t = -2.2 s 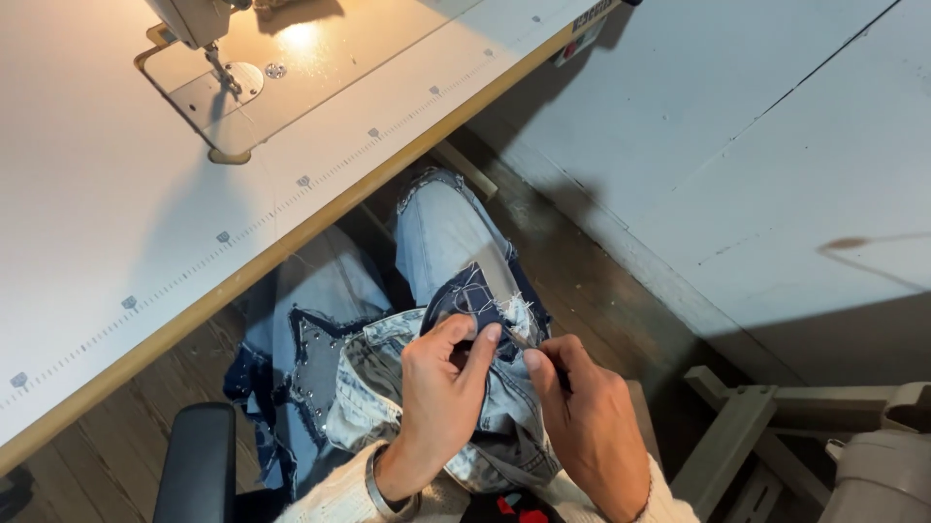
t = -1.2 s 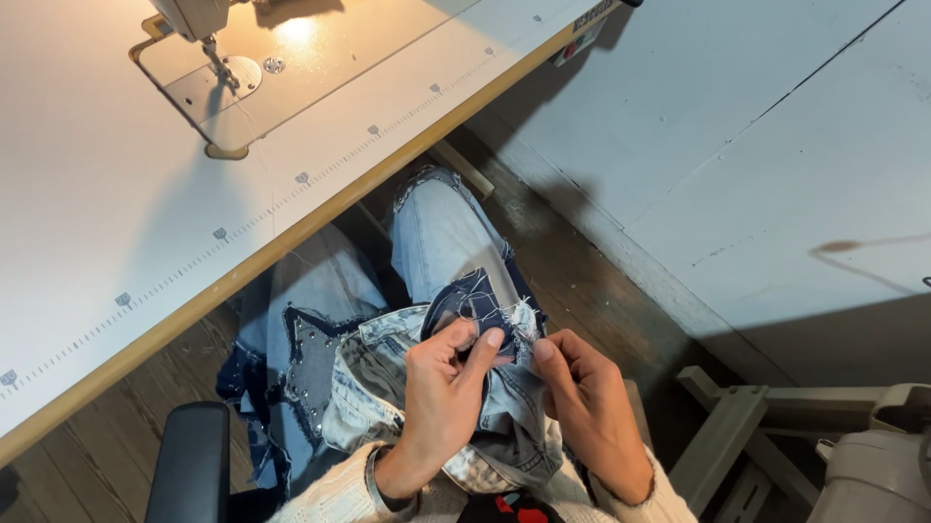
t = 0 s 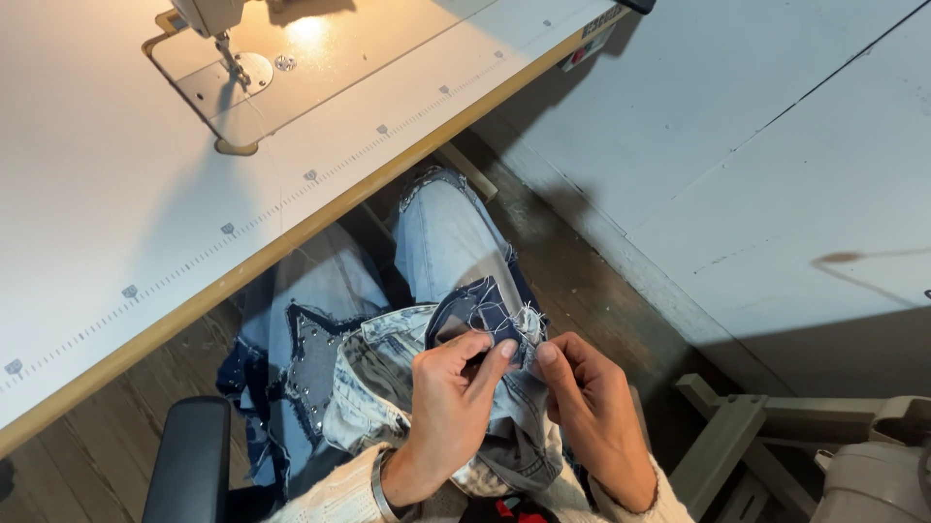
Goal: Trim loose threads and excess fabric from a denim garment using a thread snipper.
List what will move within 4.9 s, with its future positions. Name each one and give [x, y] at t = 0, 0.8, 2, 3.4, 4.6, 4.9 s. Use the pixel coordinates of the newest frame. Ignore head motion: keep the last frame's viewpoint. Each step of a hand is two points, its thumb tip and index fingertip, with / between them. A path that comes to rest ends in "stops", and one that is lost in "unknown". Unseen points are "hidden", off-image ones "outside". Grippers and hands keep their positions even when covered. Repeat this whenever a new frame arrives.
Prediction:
light and dark denim garment: [495, 402] [494, 397] [494, 382] [491, 397] stops
blue thread snipper: [535, 346] [547, 315] [551, 338] [535, 328] [540, 334] [541, 337]
left hand: [514, 347]/[508, 367] [500, 343]/[486, 354] [502, 312]/[502, 335] [500, 325]/[483, 355] [507, 337]/[492, 364] [513, 346]/[500, 370]
right hand: [545, 348]/[535, 378] [511, 332]/[519, 330] [566, 339]/[544, 369] [544, 333]/[539, 375] [549, 336]/[546, 380] [549, 341]/[552, 382]

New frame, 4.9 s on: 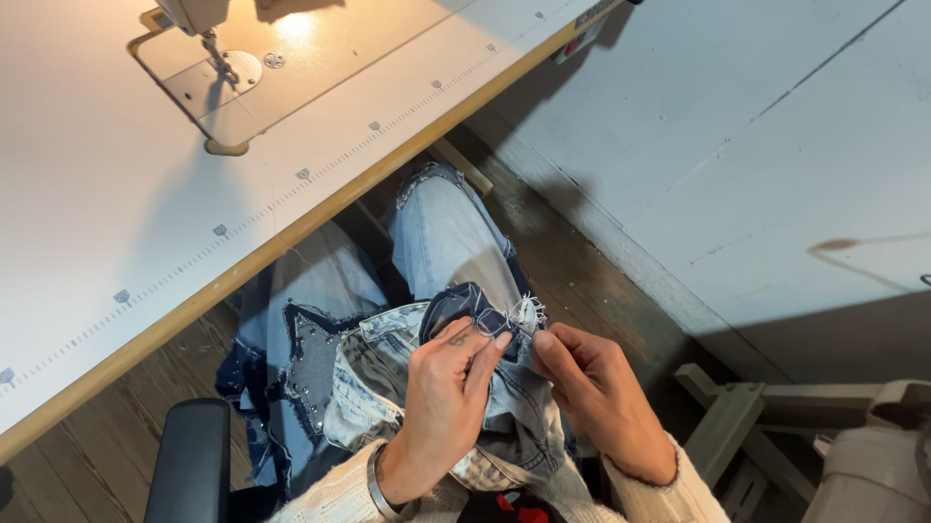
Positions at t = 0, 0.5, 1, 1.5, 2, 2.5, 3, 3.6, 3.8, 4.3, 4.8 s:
blue thread snipper: [535, 334] [538, 317] [532, 310] [535, 305] [529, 334] [531, 333] [530, 335] [529, 336] [527, 334] [533, 343] [532, 342]
left hand: [507, 343]/[494, 368] [497, 342]/[472, 363] [474, 333]/[463, 352] [473, 315]/[484, 336] [491, 321]/[498, 341] [493, 323]/[501, 341] [502, 331]/[488, 363] [492, 325]/[505, 336] [494, 327]/[503, 349] [485, 324]/[498, 338] [493, 330]/[500, 354]
right hand: [543, 338]/[547, 379] [514, 337]/[507, 325] [511, 311]/[505, 310] [551, 297]/[521, 293] [539, 339]/[538, 384] [544, 337]/[538, 382] [539, 340]/[540, 380] [541, 337]/[540, 376] [540, 336]/[545, 376] [545, 341]/[540, 384] [543, 343]/[544, 388]

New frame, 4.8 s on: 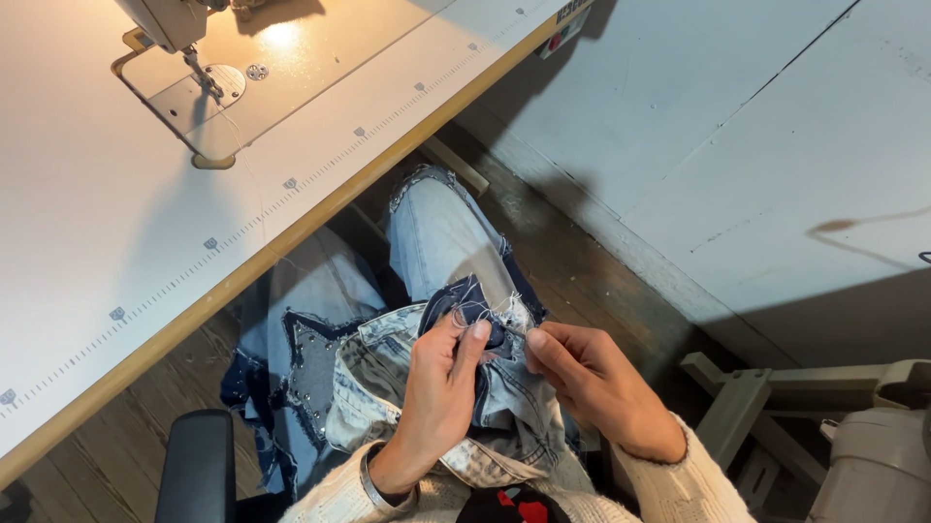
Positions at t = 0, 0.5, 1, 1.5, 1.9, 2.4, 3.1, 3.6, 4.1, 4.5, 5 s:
light and dark denim garment: [484, 400] [482, 398] [477, 386] [473, 388] [478, 393] [476, 398] stops
blue thread snipper: [525, 334] [553, 336] [536, 296] [515, 282] [522, 337] [518, 325] [520, 328] [530, 308] [526, 313] [544, 298] [514, 331]
left hand: [484, 324]/[493, 348] [477, 320]/[492, 333] [482, 330]/[477, 349] [472, 321]/[489, 316] [484, 325]/[501, 332] [484, 329]/[505, 337] [488, 328]/[509, 328] [487, 337]/[502, 345] [488, 328]/[468, 326] [469, 320]/[483, 332] [471, 325]/[486, 340]
right hand: [536, 335]/[540, 380] [559, 340]/[544, 346] [504, 308]/[501, 308] [485, 296]/[480, 291] [523, 345]/[523, 363] [527, 326]/[527, 368] [530, 330]/[524, 358] [504, 325]/[501, 327] [500, 315]/[493, 319] [562, 295]/[531, 302] [524, 331]/[516, 366]

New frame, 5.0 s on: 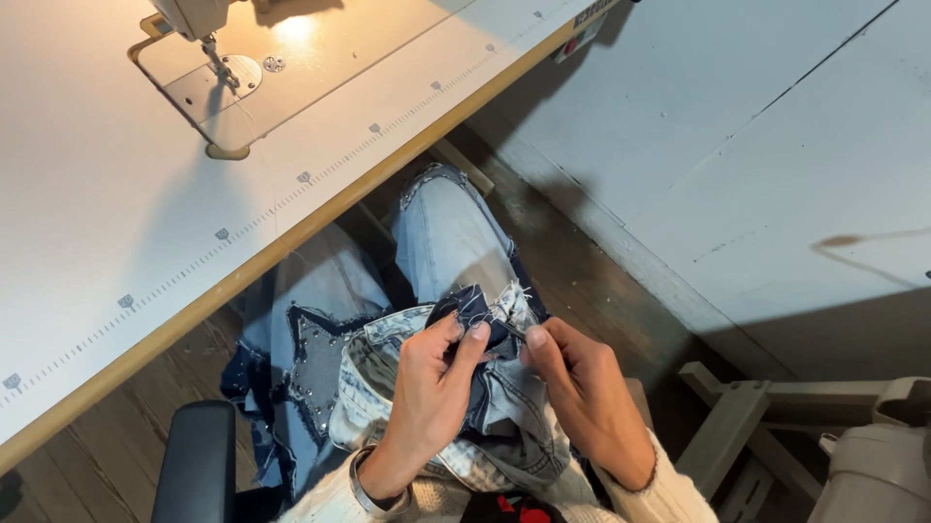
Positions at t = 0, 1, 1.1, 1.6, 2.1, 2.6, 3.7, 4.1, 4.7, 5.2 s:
light and dark denim garment: [482, 401] [478, 400] [479, 402] [480, 404] [481, 410] [480, 401] [466, 399] stops
blue thread snipper: [525, 336] [546, 332] [540, 338] [520, 336] [521, 335] [553, 341] [520, 329] [516, 315] [514, 324] [523, 321]
left hand: [484, 329]/[498, 343] [471, 322]/[491, 326] [467, 321]/[478, 347] [475, 326]/[498, 330] [477, 334]/[499, 338] [471, 323]/[480, 346] [431, 314]/[455, 333] [444, 311]/[438, 360] [444, 321]/[444, 313] [480, 335]/[443, 331]
right hand: [536, 336]/[525, 371] [557, 334]/[539, 358] [548, 338]/[534, 364] [527, 338]/[530, 374] [528, 339]/[530, 367] [550, 345]/[540, 333] [493, 323]/[485, 325] [490, 311]/[490, 334] stops

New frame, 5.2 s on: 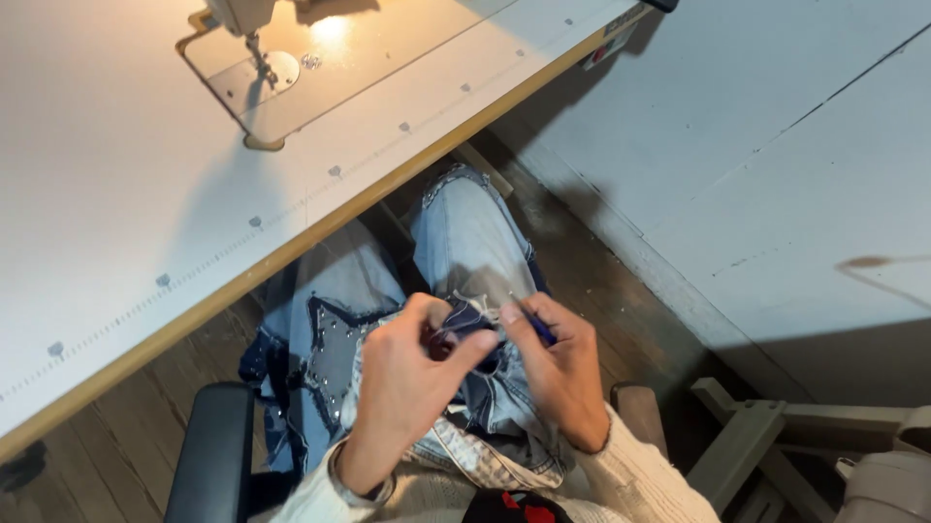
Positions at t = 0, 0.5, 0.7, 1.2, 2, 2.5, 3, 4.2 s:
blue thread snipper: [537, 324] [675, 221] [566, 347] [531, 335] [528, 335] [536, 345] [529, 338] [546, 320]
left hand: [494, 335]/[458, 330] [491, 335]/[493, 336] [497, 326]/[502, 329] [498, 333]/[497, 347] stops
right hand: [505, 317]/[500, 335] [693, 220]/[650, 229] [584, 342]/[563, 382] [545, 333]/[549, 386] [538, 337]/[546, 382] [548, 344]/[550, 389] [549, 336]/[546, 379] [516, 341]/[504, 296]

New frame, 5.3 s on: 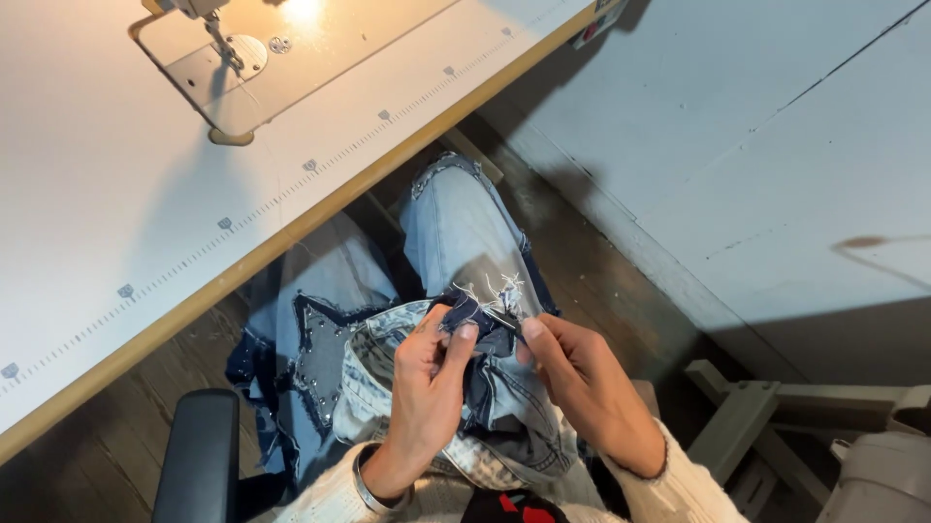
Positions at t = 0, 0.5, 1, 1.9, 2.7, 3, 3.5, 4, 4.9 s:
blue thread snipper: [521, 323] [509, 320] [513, 328] [533, 306] [538, 287] [531, 326] [522, 327] [580, 301] [526, 330]
left hand: [473, 325]/[478, 350] [477, 330]/[483, 350] [474, 330]/[486, 347] [482, 339]/[492, 347] [461, 320]/[477, 320] [475, 329]/[495, 317] [474, 333]/[498, 323] [472, 333]/[492, 330] [476, 342]/[488, 326]
right hand: [531, 324]/[523, 373] [523, 323]/[511, 358] [527, 329]/[517, 363] [501, 329]/[488, 293] [531, 311]/[512, 291] [541, 331]/[536, 376] [532, 330]/[531, 378] [597, 294]/[571, 329] [540, 334]/[539, 376]

